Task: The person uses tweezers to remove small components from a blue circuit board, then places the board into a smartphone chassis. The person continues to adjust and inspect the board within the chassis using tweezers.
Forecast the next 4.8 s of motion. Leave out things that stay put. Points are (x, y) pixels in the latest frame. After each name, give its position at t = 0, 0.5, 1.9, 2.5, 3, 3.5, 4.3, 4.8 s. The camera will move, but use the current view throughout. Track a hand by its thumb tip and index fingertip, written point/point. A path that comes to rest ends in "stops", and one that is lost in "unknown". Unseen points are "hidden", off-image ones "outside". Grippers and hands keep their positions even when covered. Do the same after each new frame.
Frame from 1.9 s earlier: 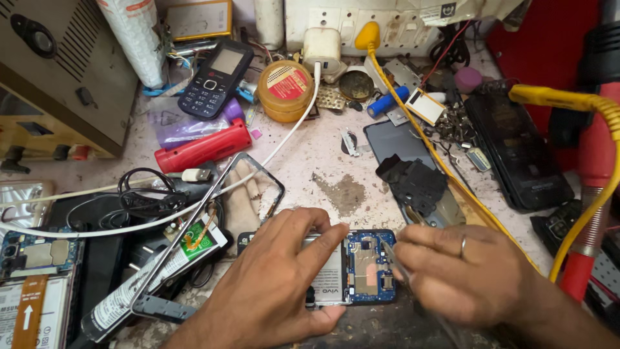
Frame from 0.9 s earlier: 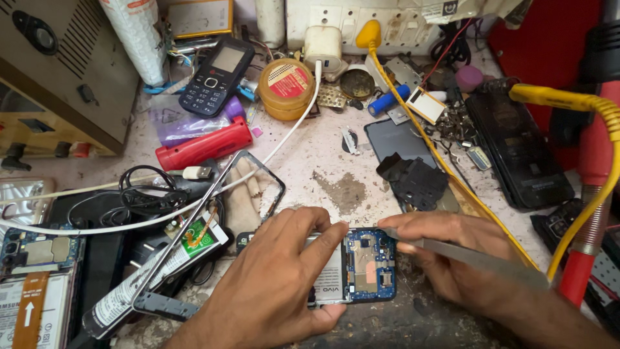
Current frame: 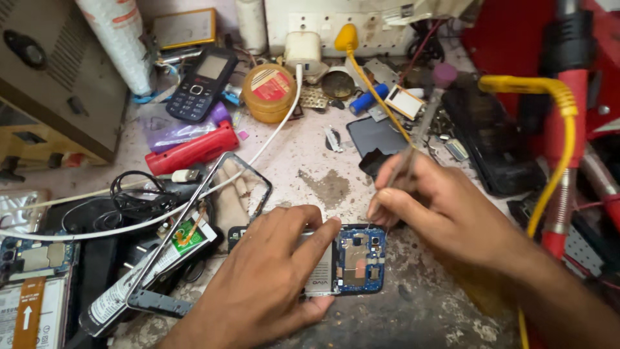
metal tweezers: (407, 155) (401, 168) (404, 170) (430, 184) (455, 303) (455, 176) (444, 174) (442, 177)
blue circuit board: (361, 260) (361, 260) (361, 254) (363, 256) (381, 307) (371, 248) (365, 245) (360, 248)
silver phone rim frame: (199, 235) (199, 235) (199, 235) (199, 235) (199, 242) (233, 261) stops
left hand: (323, 305)/(333, 223) (329, 304)/(343, 231) (330, 310)/(353, 281) (335, 305)/(334, 281) (334, 302)/(340, 286) (339, 292)/(329, 277) (326, 288)/(321, 281) (324, 289)/(318, 283)
right hand: (388, 194)/(383, 190) (393, 222)/(411, 216) (374, 228)/(405, 220) (384, 248)/(421, 229) (421, 328)/(465, 304) (402, 239)/(439, 213) (391, 234)/(426, 209) (384, 240)/(423, 214)

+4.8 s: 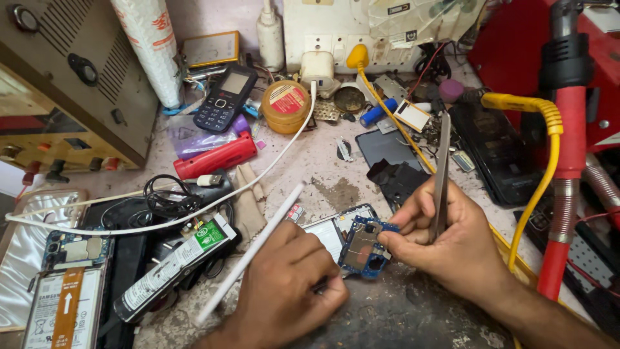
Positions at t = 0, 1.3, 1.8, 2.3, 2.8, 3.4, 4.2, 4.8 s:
metal tweezers: (442, 179) (466, 264) (479, 267) (482, 300) (449, 310) (461, 166) (466, 171) (462, 168)
blue circuit board: (367, 247) (362, 248) (362, 247) (365, 256) (360, 252) (357, 238) (361, 240) (363, 242)
silver phone rim frame: (250, 254) (235, 250) stops
left hand: (334, 280)/(330, 273) (323, 262)/(318, 258) (322, 269)/(318, 265) (325, 272)/(316, 268) (328, 272)/(314, 274) (315, 251)/(306, 240) (332, 264)/(316, 217) (334, 266)/(321, 222)
right hand: (390, 238)/(425, 214) (401, 236)/(443, 245) (400, 238)/(447, 249) (397, 237)/(440, 251) (415, 245)/(430, 258) (401, 227)/(434, 208) (406, 228)/(436, 212) (408, 228)/(437, 212)

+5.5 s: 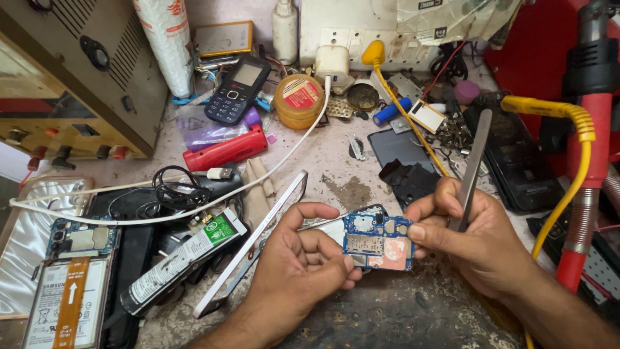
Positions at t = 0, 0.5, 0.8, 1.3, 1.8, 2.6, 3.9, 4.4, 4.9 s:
metal tweezers: (472, 173) (472, 173) (474, 170) (480, 174) (476, 180) (461, 195) (464, 179) (503, 224) (461, 329)
blue circuit board: (378, 241) (377, 240) (376, 239) (376, 239) (372, 238) (374, 236) (368, 231) (368, 235) (366, 237)
left hand: (348, 264)/(337, 217) (348, 264)/(350, 219) (347, 260)/(347, 214) (345, 257)/(346, 211) (351, 258)/(346, 212) (352, 258)/(351, 216) (340, 243)/(338, 202) (340, 252)/(335, 205) (350, 266)/(352, 197)
right hand: (421, 228)/(449, 216) (420, 230)/(450, 217) (423, 228)/(453, 213) (426, 229)/(455, 217) (413, 231)/(447, 221) (389, 252)/(433, 228) (412, 234)/(442, 219) (414, 243)/(461, 245) (424, 285)/(451, 284)

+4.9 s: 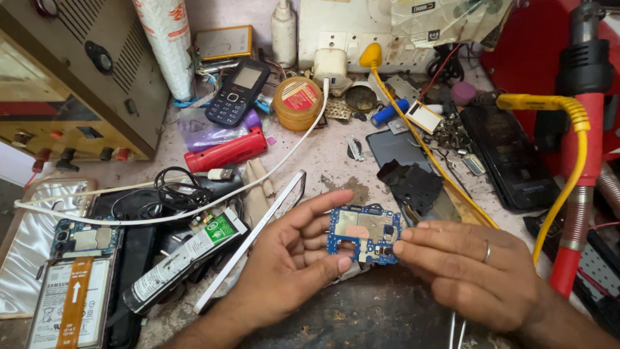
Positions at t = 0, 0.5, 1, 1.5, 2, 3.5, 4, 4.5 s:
metal tweezers: (457, 325) (463, 318) (463, 319) (465, 323) (464, 317) (481, 182) (479, 178) (478, 178)
left hand: (348, 264)/(350, 196) (349, 268)/(349, 198) (358, 273)/(352, 203) (358, 274)/(350, 204) (360, 276)/(351, 208) (338, 251)/(334, 195) (333, 242)/(331, 188) (335, 243)/(336, 194)
right hand: (421, 282)/(447, 281) (427, 278)/(449, 274) (402, 268)/(438, 274) (418, 280)/(450, 280) (424, 278)/(451, 276) (403, 232)/(442, 218) (405, 227)/(442, 215) (405, 227)/(439, 214)

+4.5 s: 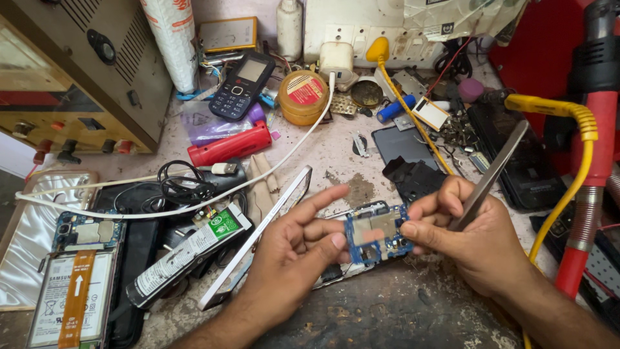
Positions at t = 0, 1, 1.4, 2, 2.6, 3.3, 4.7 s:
metal tweezers: (491, 177) (495, 188) (504, 177) (497, 170) (502, 172) (544, 225) (540, 230)
blue circuit board: (379, 236) (379, 234) (384, 236) (386, 231) (386, 231) (385, 241) (383, 250)
left hand: (344, 239)/(345, 190) (352, 243)/(354, 246) (363, 264)/(355, 274) (365, 261)/(360, 265) (367, 264)/(360, 267) (351, 253)/(355, 205) (352, 252)/(348, 220)
right hand: (414, 225)/(449, 212) (421, 239)/(458, 228) (426, 220)/(460, 217) (431, 213)/(461, 210) (430, 216)/(461, 211) (431, 243)/(480, 237) (425, 246)/(472, 243)

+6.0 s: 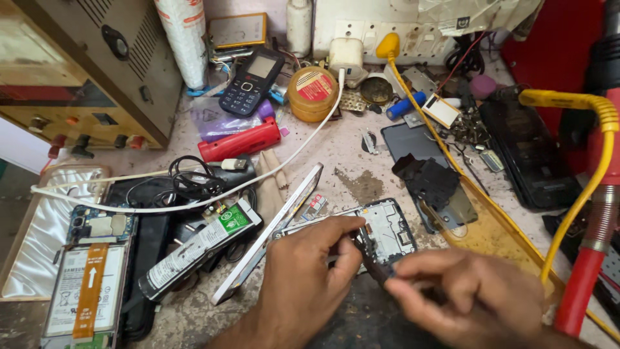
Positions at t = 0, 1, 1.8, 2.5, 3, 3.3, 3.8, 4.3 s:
metal tweezers: hidden (510, 186) (514, 187) (527, 184) (478, 300) (470, 303) (440, 304) (409, 290)
blue circuit board: (373, 257) (387, 240) (389, 240) (390, 229) (394, 231) (391, 231) (394, 235) (384, 234)
left hand: (348, 243)/(355, 221) (353, 237)/(363, 213) (356, 239)/(364, 214) (362, 261)/(360, 199) (374, 262)/(371, 226) (380, 264)/(375, 233) (377, 266)/(378, 238) (374, 260)/(373, 226)
right hand: (400, 280)/(462, 304) (430, 228)/(463, 224) (431, 229)/(466, 225) (435, 221)/(473, 222) (399, 259)/(455, 273) (395, 254)/(448, 274) (395, 255)/(437, 264) (392, 256)/(392, 226)

